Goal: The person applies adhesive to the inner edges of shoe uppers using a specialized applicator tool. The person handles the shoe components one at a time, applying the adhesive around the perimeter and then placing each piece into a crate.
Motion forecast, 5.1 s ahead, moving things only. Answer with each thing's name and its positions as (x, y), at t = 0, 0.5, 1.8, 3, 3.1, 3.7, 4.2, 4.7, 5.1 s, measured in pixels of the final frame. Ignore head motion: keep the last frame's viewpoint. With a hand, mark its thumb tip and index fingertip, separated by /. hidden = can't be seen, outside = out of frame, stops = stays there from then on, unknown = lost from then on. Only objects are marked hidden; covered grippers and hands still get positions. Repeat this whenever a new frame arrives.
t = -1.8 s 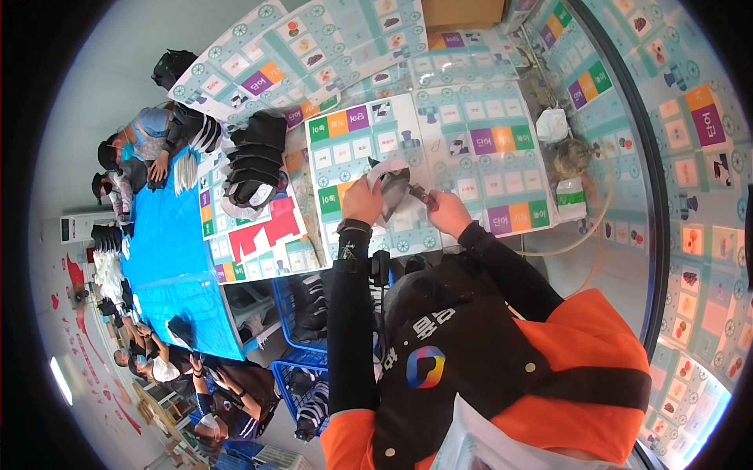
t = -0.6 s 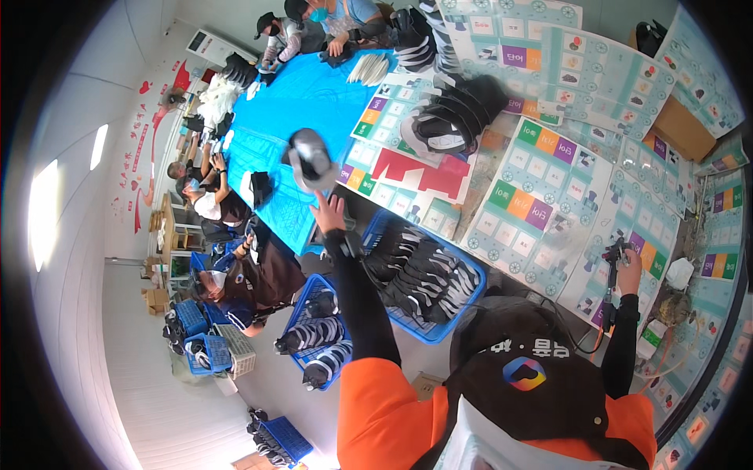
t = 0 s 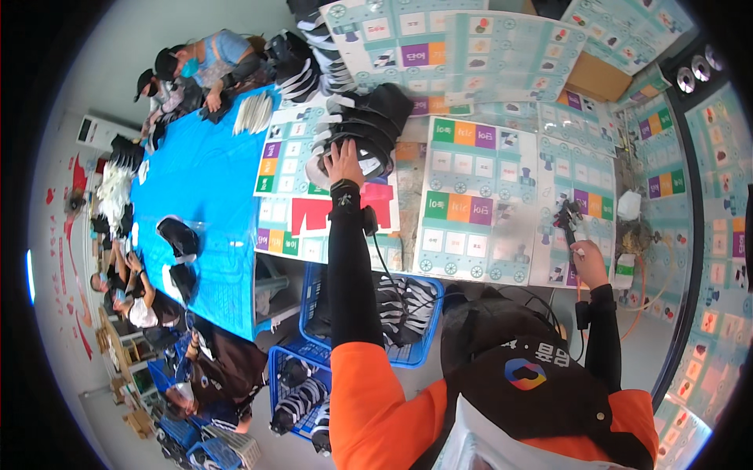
adhesive spray gun with hoses: (568, 220) (568, 220) (568, 220) (538, 241) (537, 239) (534, 240) (532, 243) (531, 249) (538, 236)
black shoe upper with grey lining: (351, 162) (408, 195) (511, 255) (527, 222) stops
left hand: (352, 160)/(349, 141) (369, 179)/(363, 166) (470, 238)/(478, 231) (510, 223)/(511, 202) (507, 223)/(507, 201) (502, 227)/(502, 204) (500, 229)/(495, 208) (495, 229)/(491, 202) (499, 223)/(495, 199)
right hand: (577, 255)/(575, 248) (543, 239)/(543, 223) (521, 248)/(520, 219) (536, 247)/(530, 244) (531, 251)/(526, 247) (533, 245)/(527, 243) (532, 249)/(526, 247) (531, 257)/(526, 257) (536, 246)/(531, 243)

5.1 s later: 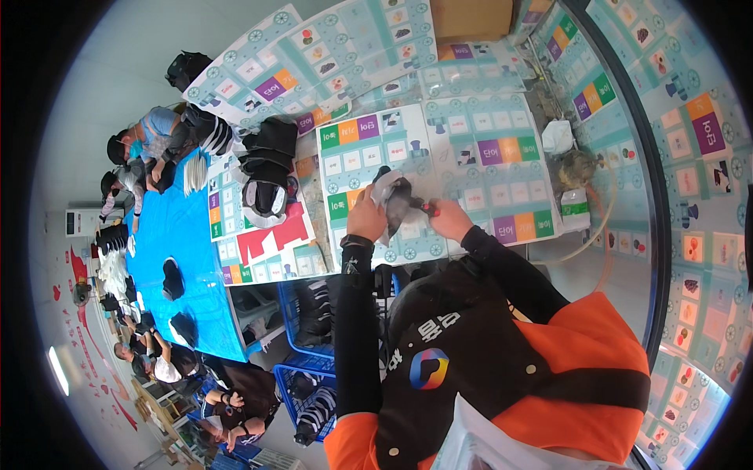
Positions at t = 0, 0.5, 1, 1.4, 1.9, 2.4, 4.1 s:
adhesive spray gun with hoses: (424, 207) (428, 201) (417, 221) (496, 166) (474, 178) stops
black shoe upper with grey lining: (393, 200) (396, 196) (384, 201) (287, 253) (178, 260) stops
black shoe upper with grey lining: (265, 200) (265, 200) (265, 200) (265, 200) (265, 200) (267, 208) (401, 216)
left hand: (380, 207)/(372, 184) (385, 202)/(377, 179) (378, 208)/(367, 190) (271, 284)/(276, 280) (265, 245)/(249, 243) (272, 183)/(271, 182) (366, 236)/(355, 225)
right hand: (432, 216)/(429, 215) (439, 207)/(436, 205) (433, 225)/(429, 222) (498, 179)/(498, 166) (495, 197)/(494, 190) (505, 216)/(505, 213) (444, 192)/(441, 176)

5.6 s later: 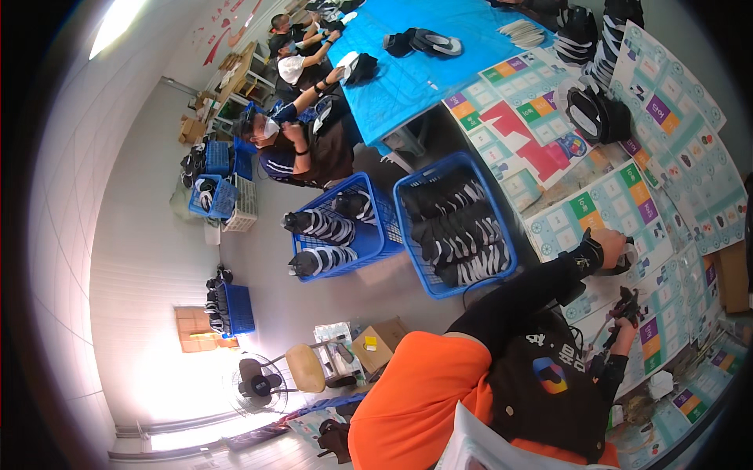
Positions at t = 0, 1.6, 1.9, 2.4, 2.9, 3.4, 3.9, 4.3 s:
adhesive spray gun with hoses: (625, 308) (607, 294) (607, 295) (605, 296) (595, 297) (611, 299) stops
black shoe upper with grey lining: (613, 254) (619, 266) stops
right hand: (619, 321)/(622, 306) (598, 306)/(601, 302) (599, 304)/(602, 300) (598, 304)/(596, 299) (590, 306)/(588, 302) (600, 307)/(602, 303) stops

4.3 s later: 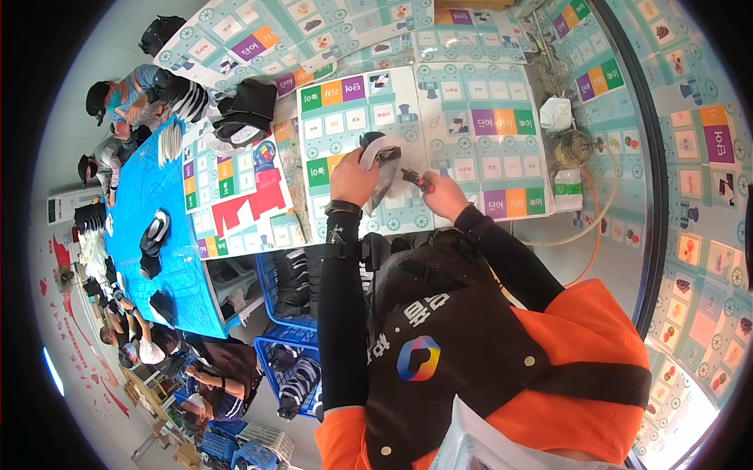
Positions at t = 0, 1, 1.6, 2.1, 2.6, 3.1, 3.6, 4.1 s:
adhesive spray gun with hoses: (418, 181) (463, 136) (450, 151) stops
black shoe upper with grey lining: (381, 164) (206, 270) (152, 272) stops
black shoe upper with grey lining: (240, 127) (240, 127) (246, 122) (238, 122) (244, 118) (265, 157) (340, 189) (396, 220)
left hand: (375, 164)/(362, 150) (230, 292)/(220, 290) (253, 143)/(238, 127) (236, 134)/(235, 131) (253, 117)/(248, 101) (243, 129)/(242, 128) (307, 203)/(301, 185) (360, 219)/(357, 215)
right hand: (427, 188)/(426, 185) (477, 139)/(477, 125) (494, 197)/(496, 192) (473, 189)/(474, 181) (479, 197)/(478, 191) (501, 220)/(503, 217) (370, 193)/(368, 171) (395, 192)/(396, 188)

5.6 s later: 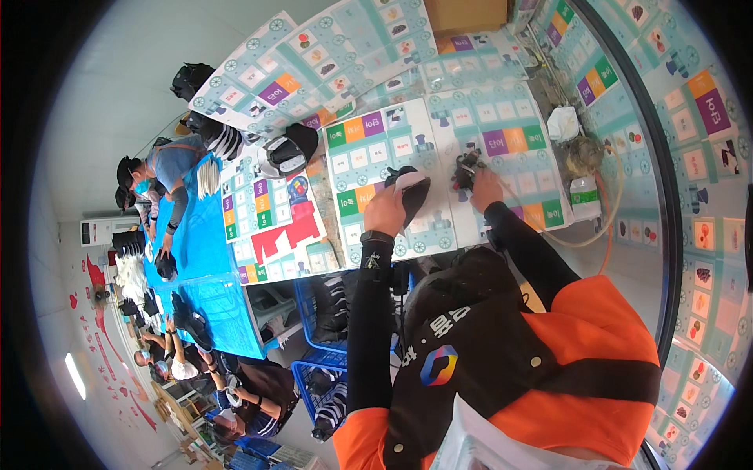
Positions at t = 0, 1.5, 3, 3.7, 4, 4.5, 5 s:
adhesive spray gun with hoses: (467, 172) (437, 198) (441, 200) (444, 203) (437, 215) (476, 184) (467, 180)
black shoe upper with grey lining: (408, 194) (410, 194) (410, 195) (409, 195) (409, 195) (362, 225) (181, 278)
left hand: (398, 190)/(392, 186) (398, 187)/(392, 185) (397, 188)/(394, 186) (399, 189)/(393, 185) (398, 190)/(392, 185) (345, 241)/(344, 245) (245, 261)/(240, 261)
right hand: (478, 189)/(481, 175) (442, 207)/(442, 205) (450, 209)/(447, 205) (453, 210)/(452, 207) (448, 220)/(445, 216) (477, 191)/(477, 185) (481, 185)/(478, 174)

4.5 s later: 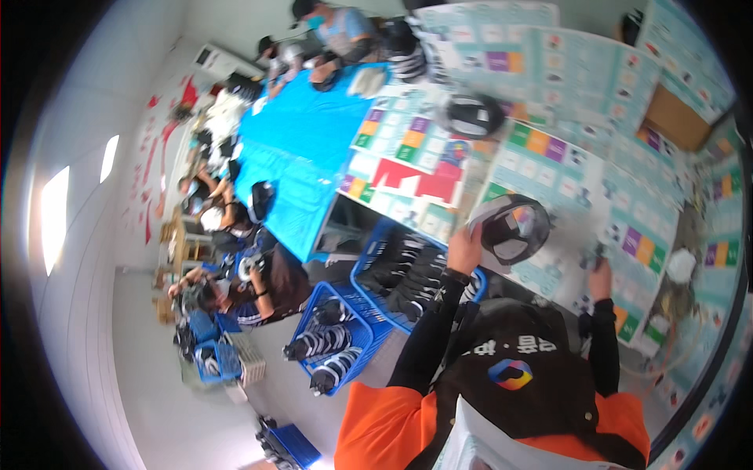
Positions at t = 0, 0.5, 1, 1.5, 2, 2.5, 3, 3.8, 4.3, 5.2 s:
adhesive spray gun with hoses: (595, 257) (592, 250) (598, 256) (598, 256) (598, 256) (598, 256) (598, 256) (595, 251) (581, 256) (575, 247)
black shoe upper with grey lining: (511, 229) (285, 153) stops
black shoe upper with grey lining: (473, 116) (473, 116) (467, 117) (491, 156) (518, 266) (517, 270) (523, 254) (551, 226) stops
left hand: (477, 228)/(470, 231) (358, 180)/(352, 177) (483, 109)/(488, 99) (466, 139)/(479, 116) (505, 252)/(505, 234) (502, 242)/(499, 240) (505, 225)/(512, 225) (548, 229)/(543, 221) (561, 212)/(548, 210) (553, 215)/(544, 212)
right hand: (591, 263)/(593, 259) (598, 261)/(602, 251) (605, 331)/(610, 326) (590, 291)/(595, 285) (534, 246)/(535, 240) (537, 242)/(538, 241) (539, 244)/(533, 219) (591, 262)/(598, 252) (573, 265)/(570, 265) (573, 254)/(570, 255)

